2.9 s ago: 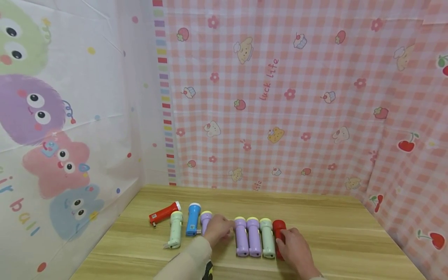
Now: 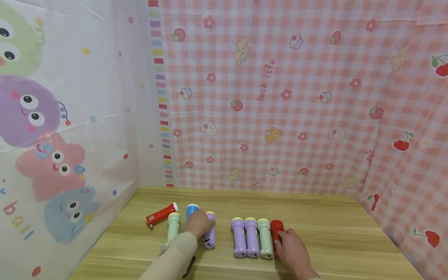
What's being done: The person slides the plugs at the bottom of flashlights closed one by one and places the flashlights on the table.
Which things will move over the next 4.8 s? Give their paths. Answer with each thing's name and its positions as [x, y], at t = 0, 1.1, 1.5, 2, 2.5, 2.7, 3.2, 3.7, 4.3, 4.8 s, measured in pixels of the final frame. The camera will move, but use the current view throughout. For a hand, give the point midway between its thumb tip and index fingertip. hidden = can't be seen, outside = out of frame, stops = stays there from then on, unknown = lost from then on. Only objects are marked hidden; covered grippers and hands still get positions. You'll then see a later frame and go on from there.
purple flashlight with yellow rim: [210, 230] [211, 231] [212, 230] [213, 230] [216, 230] [218, 229] [222, 229] [227, 226] [232, 224] [235, 222]
left hand: [209, 219] [211, 220] [212, 221] [213, 221] [214, 220] [216, 220] [221, 220] [225, 217] [231, 216] [233, 213]
right hand: [273, 234] [274, 233] [273, 232] [272, 232] [273, 231] [272, 231] [273, 229] [269, 225] [257, 223] [249, 225]

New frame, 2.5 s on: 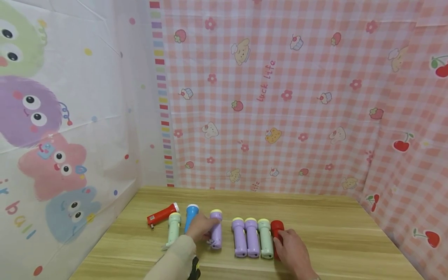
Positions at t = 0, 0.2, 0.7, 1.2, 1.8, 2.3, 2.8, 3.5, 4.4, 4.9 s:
purple flashlight with yellow rim: [216, 229] [219, 229] [223, 229] [227, 226] [233, 224] [235, 222] stops
left hand: [215, 220] [217, 220] [222, 220] [226, 217] [232, 216] stops
right hand: [273, 231] [273, 231] [273, 230] [269, 225] [257, 223] [249, 225] [242, 231] stops

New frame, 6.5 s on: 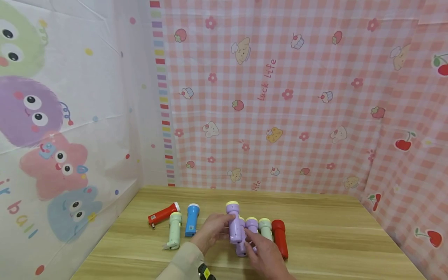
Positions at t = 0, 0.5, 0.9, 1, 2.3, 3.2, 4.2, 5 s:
purple flashlight with yellow rim: [234, 222] [233, 221] [232, 222] [231, 223] [228, 225] [224, 232] [224, 236] [225, 236]
left hand: [233, 214] [232, 214] [231, 215] [231, 215] [228, 216] [223, 223] [223, 227] [223, 228]
right hand: [243, 232] [247, 230] [251, 229] [253, 229] [273, 230] [276, 232] stops

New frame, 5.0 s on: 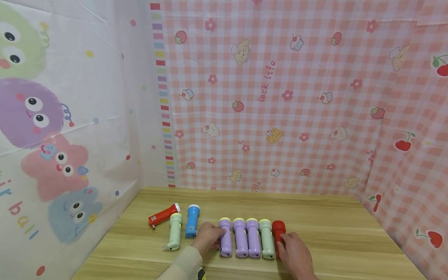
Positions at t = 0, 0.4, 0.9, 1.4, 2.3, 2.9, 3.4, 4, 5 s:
left hand: [223, 229] [224, 229] [224, 228] [222, 231] [218, 224] [205, 226] [192, 223] [181, 220] [174, 223]
right hand: [276, 235] [276, 236] [276, 236] [276, 235] [272, 232] [273, 238] [268, 238] [267, 242] [265, 243]

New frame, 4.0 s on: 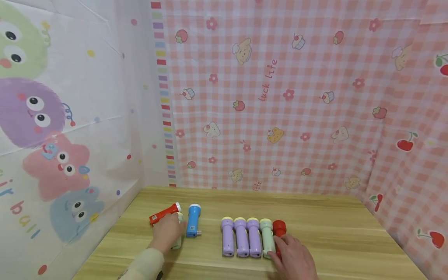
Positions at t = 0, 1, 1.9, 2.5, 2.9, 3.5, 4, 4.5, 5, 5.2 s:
pale green flashlight: [178, 231] [176, 231] [179, 230] [177, 232] [174, 232] [178, 230] [181, 225] [190, 223] [199, 222] [201, 222]
left hand: [182, 220] [175, 222] [180, 223] [179, 223] [177, 223] [179, 222] [183, 217] [192, 214] [200, 214] [203, 214]

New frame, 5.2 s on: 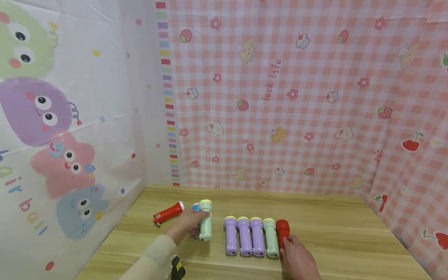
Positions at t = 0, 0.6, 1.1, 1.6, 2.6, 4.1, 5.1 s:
pale green flashlight: [206, 220] [212, 221] [218, 220] [223, 220] [234, 223] [240, 226] [239, 226]
left hand: [206, 213] [213, 213] [218, 213] [223, 213] [233, 216] [240, 219] [239, 220]
right hand: [278, 241] [279, 240] [278, 241] [274, 236] [248, 234] [242, 239] [242, 240]

